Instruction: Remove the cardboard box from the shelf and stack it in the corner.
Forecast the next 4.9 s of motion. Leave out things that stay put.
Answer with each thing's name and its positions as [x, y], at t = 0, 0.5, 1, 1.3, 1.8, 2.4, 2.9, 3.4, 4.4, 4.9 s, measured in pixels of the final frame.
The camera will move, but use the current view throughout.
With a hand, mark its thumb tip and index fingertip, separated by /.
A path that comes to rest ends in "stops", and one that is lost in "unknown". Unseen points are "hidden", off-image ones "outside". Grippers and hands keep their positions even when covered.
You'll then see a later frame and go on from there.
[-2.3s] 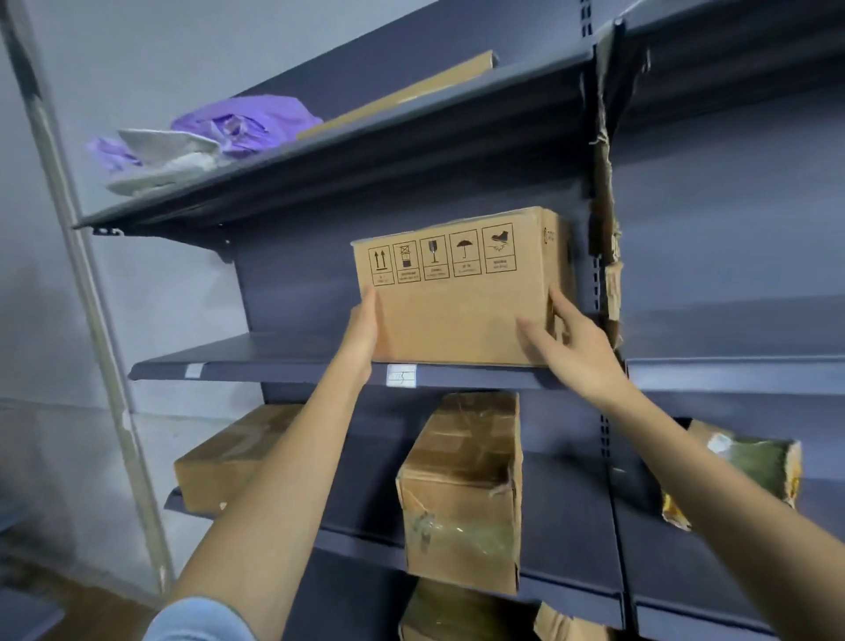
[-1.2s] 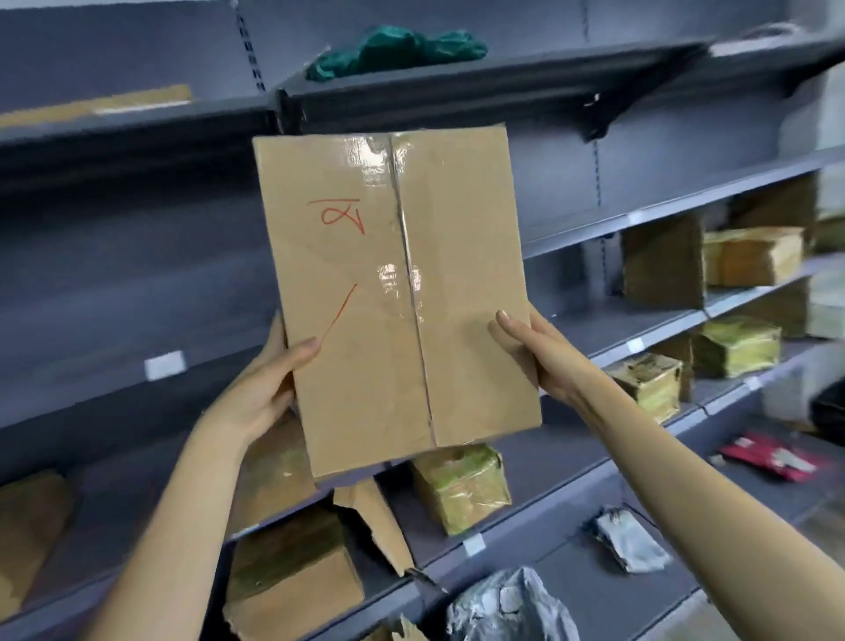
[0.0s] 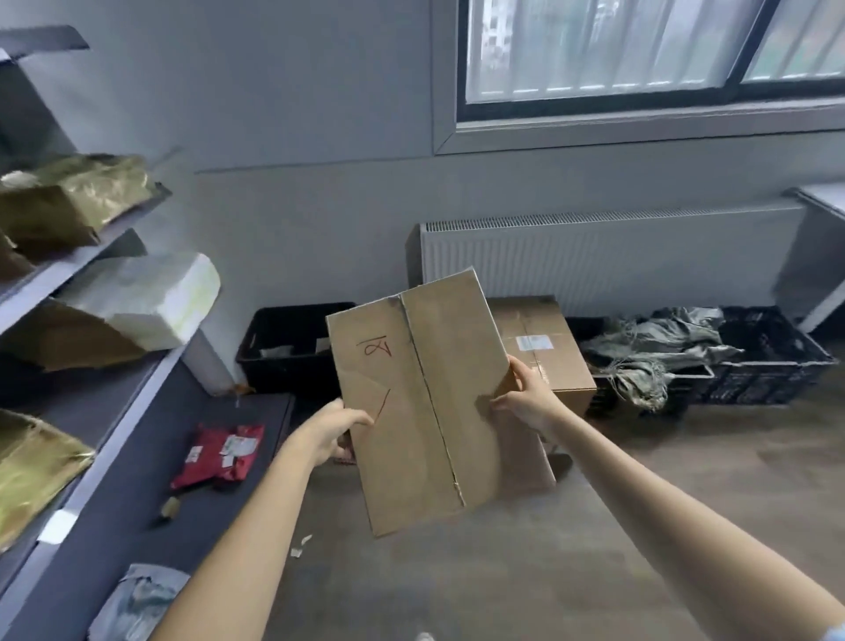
cardboard box marked with red 18: [436, 399] [429, 357] [433, 386] [443, 382] stops
box with orange and yellow tape: outside outside outside outside outside outside outside outside outside [263, 376]
left hand: [373, 417]/[371, 401] [401, 360]/[395, 373] [429, 410]/[425, 415] [446, 407]/[447, 414] [415, 366]/[419, 375] [236, 343]/[236, 353] outside outside outside [236, 426]/[240, 450]
right hand: [495, 407]/[485, 362] [463, 335]/[452, 316] [439, 357]/[432, 354] [446, 366]/[441, 365] [434, 340]/[428, 344] [289, 293]/[276, 303] outside outside [44, 285]/[58, 330] [294, 339]/[285, 353]

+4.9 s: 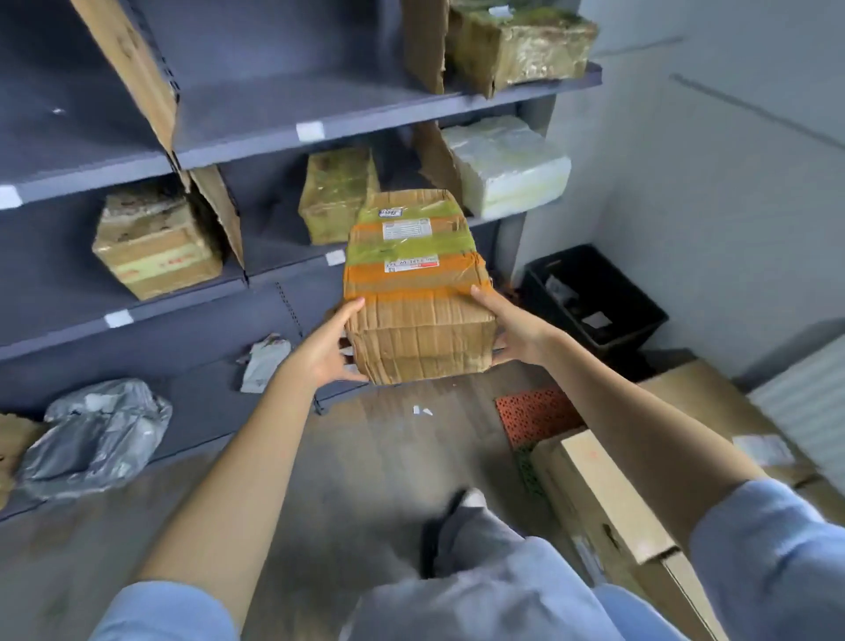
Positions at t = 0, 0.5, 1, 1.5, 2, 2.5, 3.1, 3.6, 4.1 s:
box with orange and yellow tape: [416, 287] [676, 433] outside outside outside outside stops
taped box with green leaf print: [519, 42] [519, 42] [519, 42] [519, 42] [519, 42] [519, 42] [519, 42] [519, 34] [538, 44]
left hand: [367, 299]/[370, 316] [636, 396]/[617, 390] outside [810, 550]/[804, 554] [743, 547]/[736, 556] [662, 429]/[665, 433] [513, 138]/[515, 135] [496, 18]/[475, 62] [518, 55]/[493, 88]
right hand: [466, 286]/[469, 290] [742, 444]/[730, 466] outside outside outside [719, 406]/[702, 411] [612, 143]/[601, 150] [552, 27]/[544, 67] [567, 57]/[554, 80]

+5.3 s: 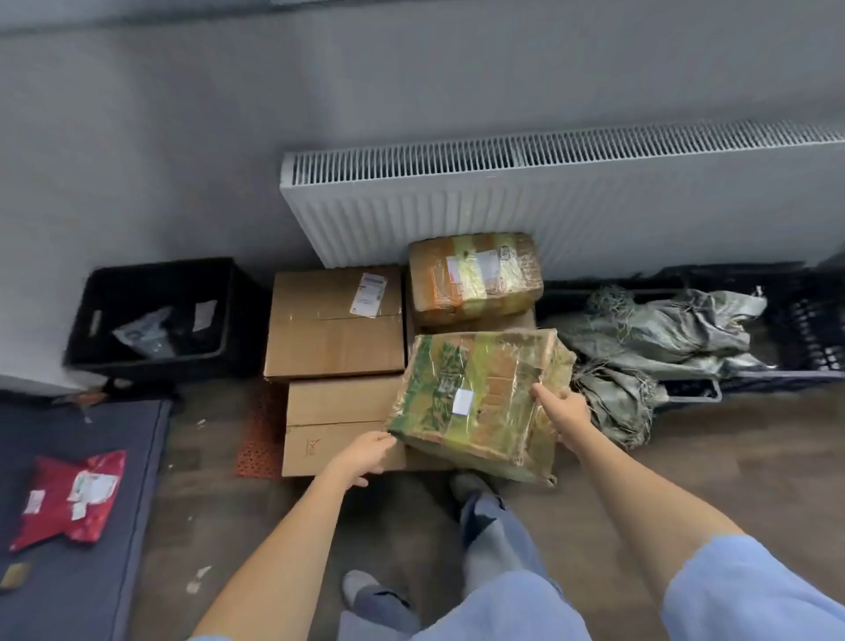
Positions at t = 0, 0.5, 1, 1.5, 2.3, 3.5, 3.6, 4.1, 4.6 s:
taped box with green leaf print: [482, 400] [494, 371] [509, 360] stops
small box wrapped in yellow tape: outside outside outside outside outside outside outside [295, 443] [338, 309]
left hand: [392, 435]/[386, 435] [440, 386]/[438, 392] [326, 456]/[336, 453] outside outside outside outside [274, 473]/[275, 469] [327, 352]/[318, 354]
right hand: [527, 386]/[544, 396] [537, 345]/[552, 340] [369, 407]/[370, 409] outside outside outside outside/[22, 625] [338, 464]/[358, 436] [379, 331]/[389, 314]

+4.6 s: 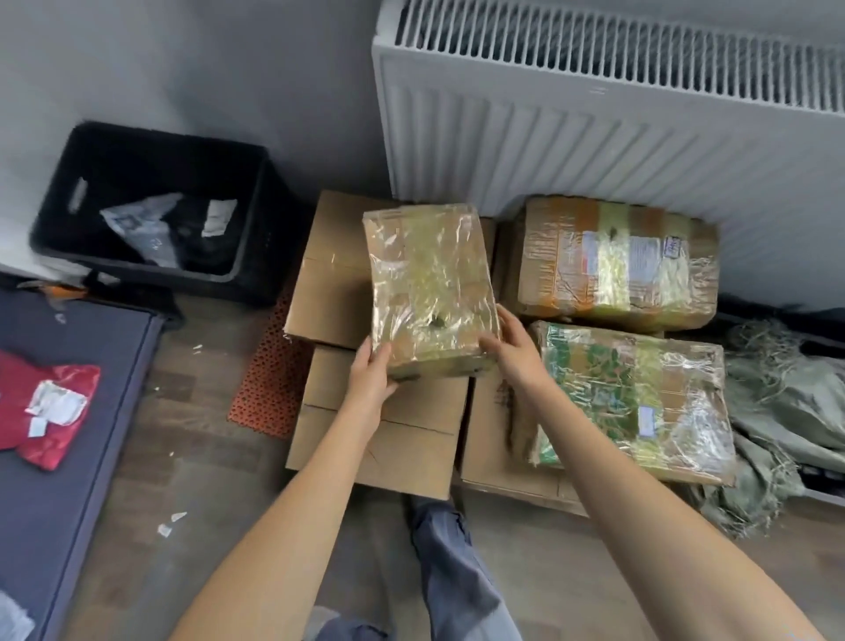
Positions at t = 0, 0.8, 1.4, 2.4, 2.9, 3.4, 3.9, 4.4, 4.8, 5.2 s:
small box wrapped in yellow tape: [429, 291] [423, 273] [453, 233] [444, 242] stops
white foam box: outside outside outside outside outside outside outside [267, 509] [385, 406] [412, 374]
left hand: [388, 344]/[370, 337] [363, 273]/[324, 248] [407, 261]/[372, 250] outside outside outside outside outside/[242, 640] [420, 517]/[391, 509] [462, 475]/[453, 459]
right hand: [478, 335]/[493, 306] [472, 275]/[507, 263] [479, 281]/[481, 263] outside outside outside outside/[23, 424] [325, 505]/[348, 460] [469, 380]/[463, 351] [486, 367]/[481, 325]

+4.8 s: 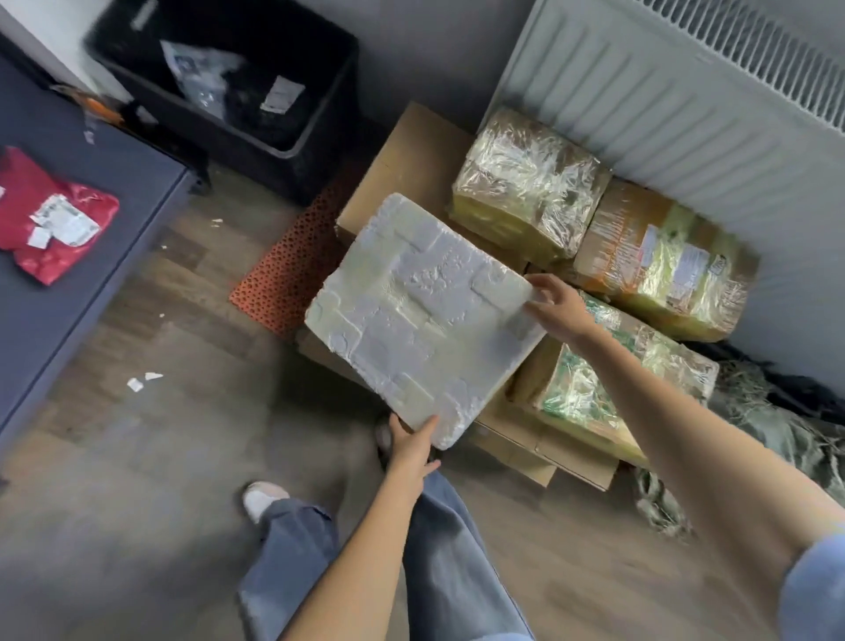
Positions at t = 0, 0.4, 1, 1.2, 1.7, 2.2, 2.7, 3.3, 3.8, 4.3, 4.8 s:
white foam box: [425, 317] [458, 297] [461, 303] stops
worn box with red-lettered white tape: hidden hidden hidden hidden hidden hidden hidden hidden outside [804, 318] [843, 223]
left hand: [439, 416]/[405, 407] [491, 390]/[478, 379] outside unknown
right hand: [527, 309]/[524, 285] [540, 305]/[546, 267] outside unknown

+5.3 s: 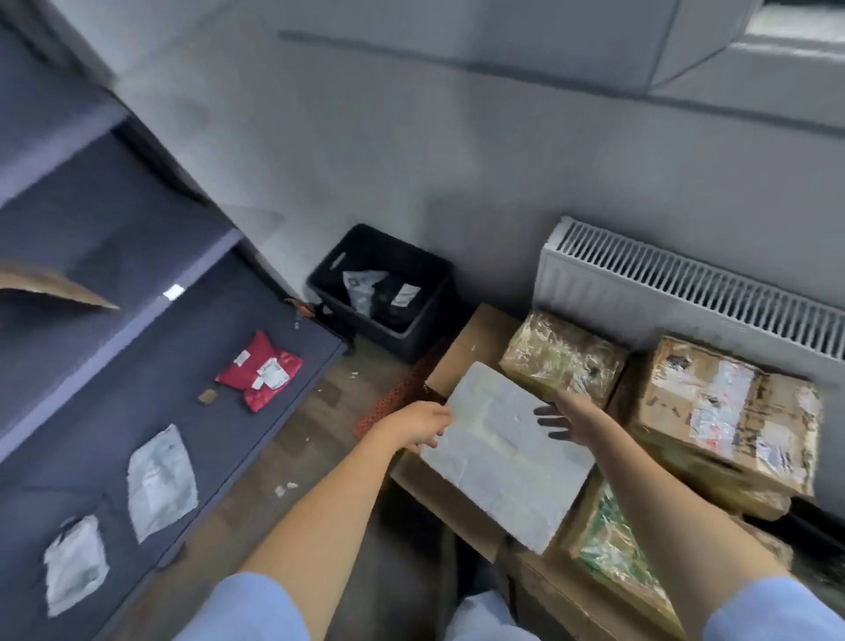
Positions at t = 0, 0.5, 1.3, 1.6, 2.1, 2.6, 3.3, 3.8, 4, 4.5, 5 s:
left hand: [449, 416]/[448, 412] outside unknown
right hand: [545, 393]/[541, 401] outside/[2, 589] outside outside unknown

